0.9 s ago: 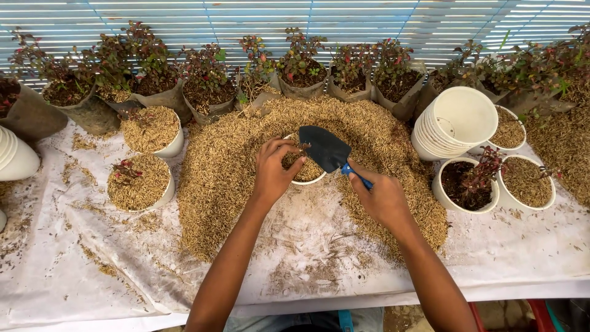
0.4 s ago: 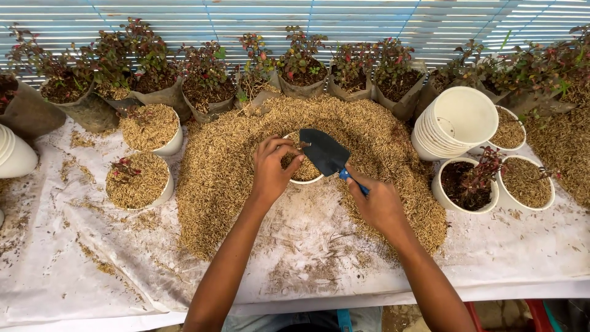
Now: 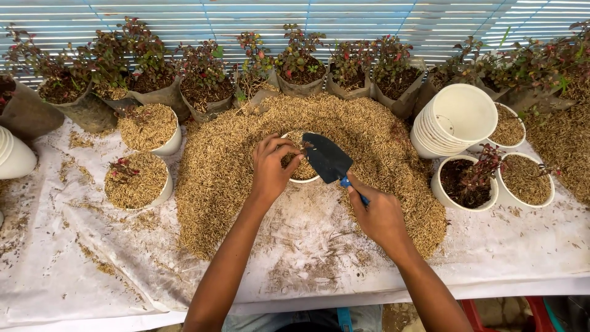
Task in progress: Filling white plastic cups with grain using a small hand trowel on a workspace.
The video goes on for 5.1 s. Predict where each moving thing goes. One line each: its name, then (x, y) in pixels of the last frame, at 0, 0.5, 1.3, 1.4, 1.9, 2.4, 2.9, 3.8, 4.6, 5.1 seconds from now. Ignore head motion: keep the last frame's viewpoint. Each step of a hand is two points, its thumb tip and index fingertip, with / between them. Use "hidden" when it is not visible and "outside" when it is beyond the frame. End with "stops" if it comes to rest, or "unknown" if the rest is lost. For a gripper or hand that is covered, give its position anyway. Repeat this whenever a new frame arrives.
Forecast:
black hand trowel with blue handle: (334, 166) (329, 155) (355, 170) (357, 172) (355, 174) (348, 160) (356, 157) (343, 161) (340, 153) (362, 154)
left hand: (300, 157)/(300, 154) (301, 157)/(298, 153) (298, 157)/(297, 152) (294, 159)/(293, 152) (283, 179)/(283, 165) (300, 185)/(298, 179) (304, 175)/(291, 148) (305, 179)/(295, 148) (291, 182)/(289, 175) (312, 188)/(308, 173)
right hand: (354, 194)/(350, 185) (348, 181)/(342, 169) (371, 199)/(368, 188) (374, 202)/(369, 188) (371, 196)/(364, 188) (356, 175)/(353, 164) (376, 183)/(375, 167) (364, 188)/(359, 175) (346, 169)/(341, 158) (376, 179)/(374, 163)

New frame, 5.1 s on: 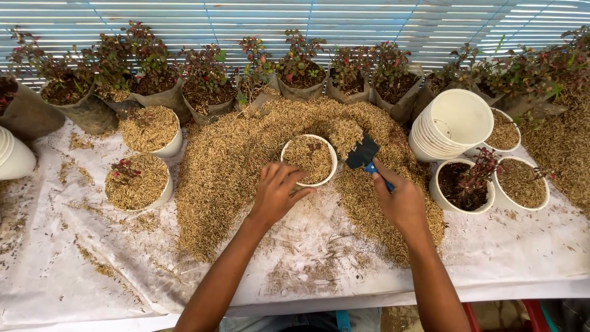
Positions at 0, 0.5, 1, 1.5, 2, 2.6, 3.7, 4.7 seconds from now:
black hand trowel with blue handle: (361, 156) (352, 149) (337, 155) (338, 157) (341, 172) (352, 166) (355, 151) (340, 170)
left hand: (312, 189)/(308, 174) (317, 178)/(306, 145) (318, 178)/(299, 138) (320, 186)/(299, 140) (319, 187)/(304, 150) (292, 180)/(289, 169) (315, 173)/(301, 142) (320, 184)/(304, 144)
right hand: (375, 181)/(373, 165) (368, 178)/(366, 162) (357, 179)/(352, 167) (360, 182)/(353, 168) (366, 202)/(361, 193) (361, 187)/(359, 176) (373, 182)/(370, 167) (356, 198)/(358, 181)

